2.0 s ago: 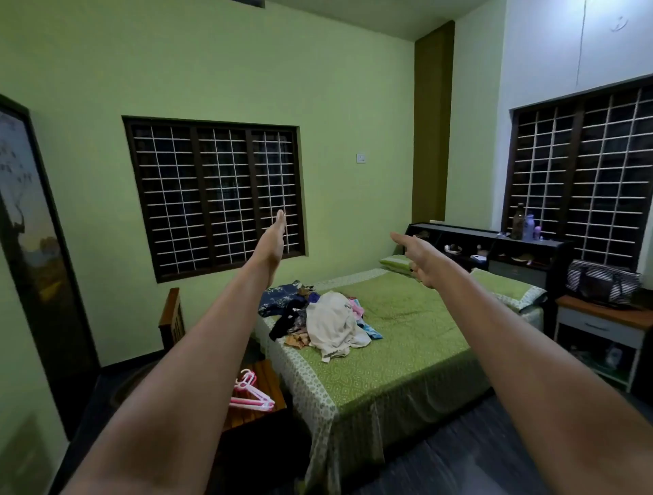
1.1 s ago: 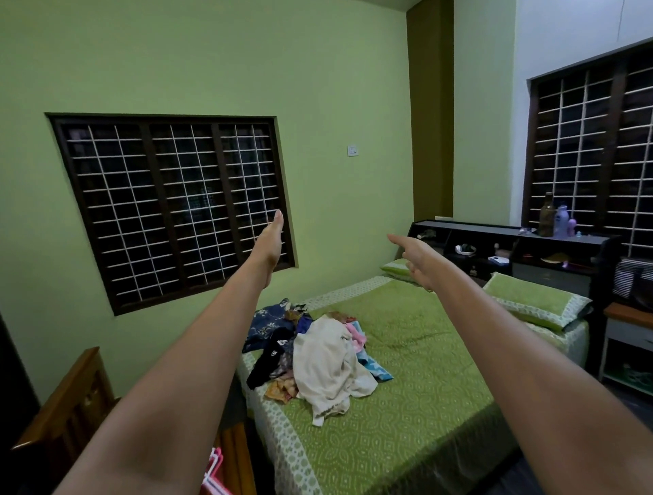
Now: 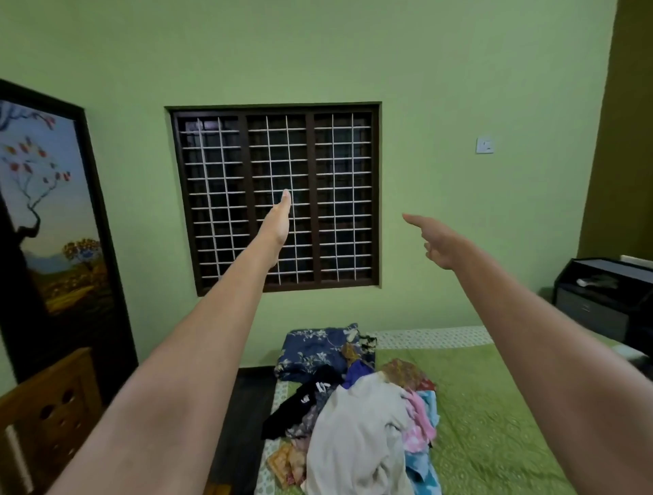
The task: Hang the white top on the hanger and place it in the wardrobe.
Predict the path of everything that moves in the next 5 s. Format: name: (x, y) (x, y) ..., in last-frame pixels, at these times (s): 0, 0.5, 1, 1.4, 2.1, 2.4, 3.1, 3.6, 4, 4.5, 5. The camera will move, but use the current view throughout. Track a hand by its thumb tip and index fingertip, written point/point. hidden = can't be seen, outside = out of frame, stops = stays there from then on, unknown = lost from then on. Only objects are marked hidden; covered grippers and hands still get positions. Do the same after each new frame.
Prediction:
white short-sleeved top: (354, 434) (354, 434) (354, 434) (354, 434) (348, 438) (355, 404) (358, 398) (403, 426) (392, 468) outside outside
left hand: (287, 191)/(286, 205) (322, 207)/(315, 219) (336, 307)/(330, 319) (362, 407)/(354, 414) (366, 392)/(350, 380) (352, 329)/(355, 337) (351, 318)/(348, 307) (383, 346)/(381, 324) (380, 364)/(368, 365) (346, 421)/(345, 423) (362, 359)/(339, 356)
right hand: (401, 217)/(412, 222) (405, 230)/(410, 235) (405, 335)/(405, 342) (392, 418)/(393, 411) (362, 376)/(361, 376) (373, 345)/(369, 332) (365, 314)/(356, 314) (394, 343)/(390, 344) (432, 365)/(425, 364) (463, 397)/(458, 395) (407, 371)/(410, 366)

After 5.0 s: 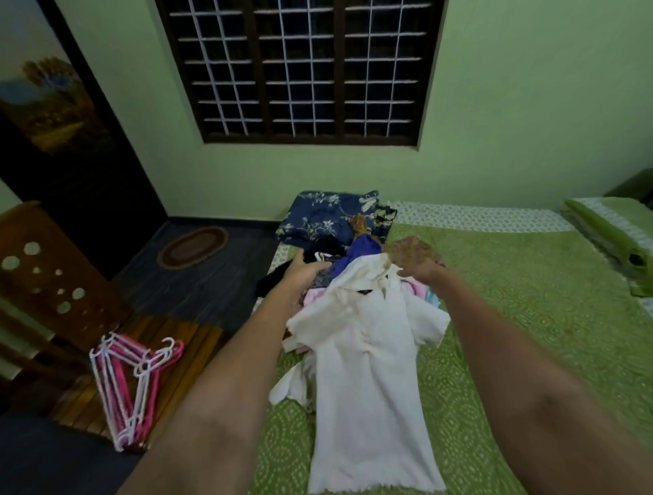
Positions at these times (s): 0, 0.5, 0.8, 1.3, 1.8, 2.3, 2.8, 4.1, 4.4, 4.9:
white short-sleeved top: (369, 383) (369, 383) (369, 383) (369, 383) (369, 383) (369, 383) (369, 383) (363, 408) (356, 336) (355, 274)
white plastic hanger: (122, 386) (122, 386) (122, 386) (122, 386) (122, 386) (208, 338) (382, 328) (399, 311) (415, 256) (409, 217)
left hand: (330, 263)/(306, 251) (161, 337)/(144, 340) (72, 383)/(72, 387) (103, 387)/(103, 394) (108, 385)/(110, 397) (209, 346)/(205, 339) (345, 324)/(351, 311) (373, 295)/(367, 296) (393, 247)/(387, 249) (371, 191)/(367, 199)
right hand: (397, 280)/(404, 272) (258, 312)/(265, 312) (175, 352)/(177, 356) (158, 358)/(162, 366) (166, 353)/(166, 359) (242, 319)/(241, 324) (410, 325)/(405, 330) (398, 290)/(402, 291) (370, 267)/(378, 274) (396, 320)/(404, 325)

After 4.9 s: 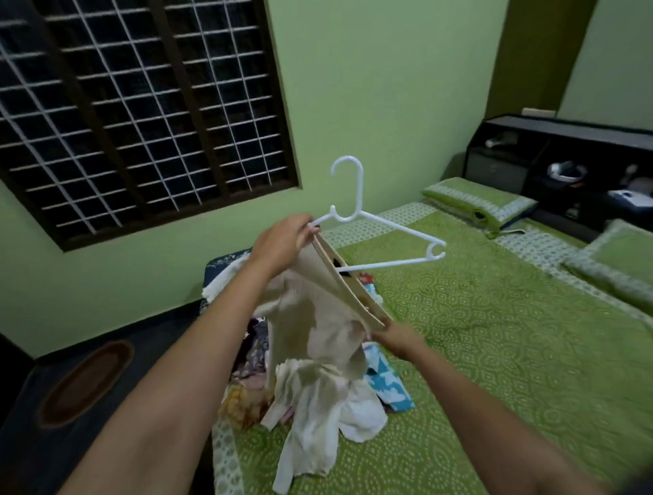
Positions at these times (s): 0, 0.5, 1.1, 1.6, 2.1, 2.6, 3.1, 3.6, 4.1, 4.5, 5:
white short-sleeved top: (311, 311) (478, 412) outside outside outside hidden hidden hidden hidden hidden hidden
white plastic hanger: (357, 237) (470, 304) outside outside hidden hidden hidden hidden hidden hidden hidden
left hand: (314, 229)/(312, 237) (409, 298)/(413, 297) outside outside unknown
right hand: (374, 328)/(380, 330) (531, 326)/(538, 345) outside outside unknown

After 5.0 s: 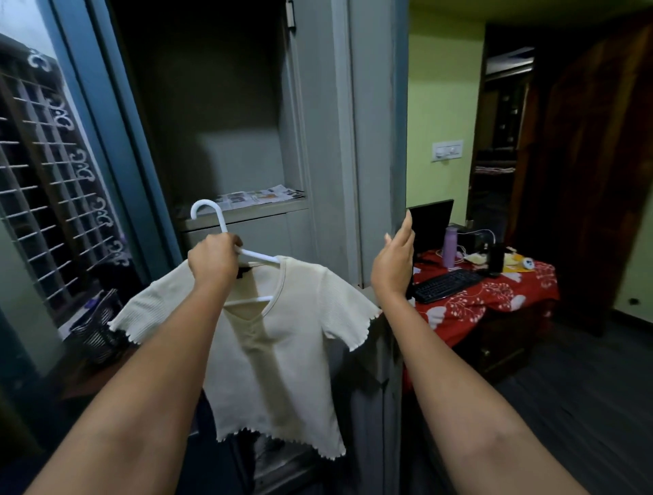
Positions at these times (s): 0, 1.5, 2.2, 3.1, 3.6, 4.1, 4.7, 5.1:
white short-sleeved top: (270, 352) (258, 268) (174, 318) (138, 317) (220, 166) (245, 122) (249, 111) (257, 119)
white plastic hanger: (237, 257) (238, 185) (111, 217) (104, 174) (181, 22) (213, 18) (218, 28) (217, 34)
blue metal wardrobe door: (362, 214) outside stops
mirrored wardrobe door: (66, 204) (30, 193) outside outside outside hidden hidden hidden
left hand: (224, 251)/(236, 241) (185, 221)/(174, 219) outside outside (115, 128)/(71, 78) (156, 59)/(110, 20) (157, 63)/(111, 24) (157, 66)/(114, 27)
right hand: (391, 238)/(413, 214) (270, 190)/(279, 196) (159, 211)/(173, 218) (162, 173)/(177, 185) (244, 16)/(247, 18) (265, 11)/(264, 6) (264, 20)/(267, 16) (263, 22)/(266, 3)

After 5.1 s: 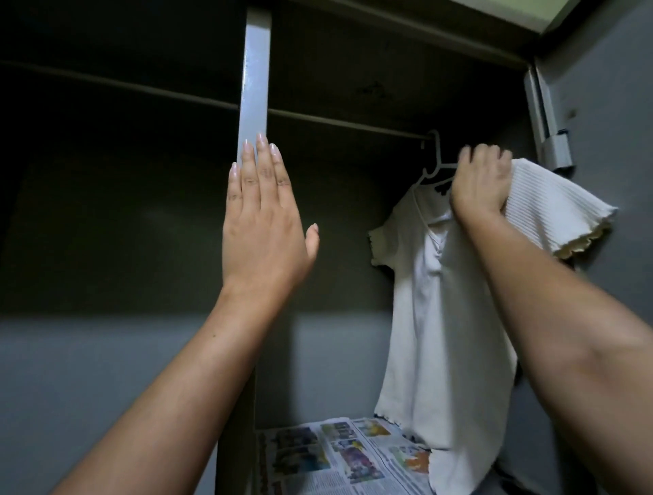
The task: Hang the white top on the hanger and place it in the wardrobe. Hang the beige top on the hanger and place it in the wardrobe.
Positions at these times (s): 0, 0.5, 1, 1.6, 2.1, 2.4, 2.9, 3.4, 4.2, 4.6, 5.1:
white short-sleeved top: (449, 316) (463, 305) (463, 305) (463, 305) hidden hidden hidden hidden hidden hidden hidden
left hand: (314, 216)/(268, 141) (312, 295)/(280, 215) outside unknown
right hand: (473, 172)/(477, 151) (430, 464)/(451, 466) outside unknown

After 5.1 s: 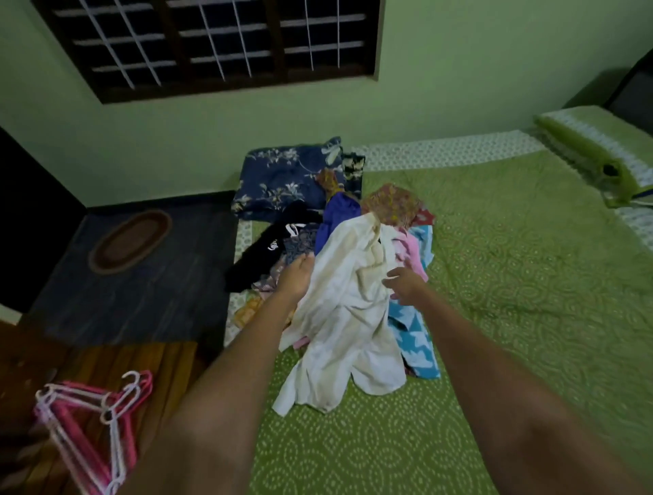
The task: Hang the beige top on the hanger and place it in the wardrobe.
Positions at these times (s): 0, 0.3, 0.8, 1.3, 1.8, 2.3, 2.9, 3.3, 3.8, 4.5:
beige long-sleeved top: (345, 311) (348, 308) (351, 313) (358, 300) (321, 307) (313, 401) (367, 373) (351, 361) stops
left hand: (313, 255)/(310, 257) (338, 285)/(328, 277) (349, 262)/(355, 243) (359, 253)/(350, 244) (255, 258)/(247, 253) outside (298, 303)/(288, 297) (204, 321)/(181, 307) outside (59, 441)/(60, 448)
right hand: (383, 285)/(387, 281) (374, 286)/(373, 260) (365, 253)/(371, 250) (380, 222)/(395, 197) (426, 225)/(414, 210) outside/(489, 475) (419, 299)/(418, 297) (297, 289)/(307, 289) (110, 401)/(116, 407) (132, 372)/(140, 376)

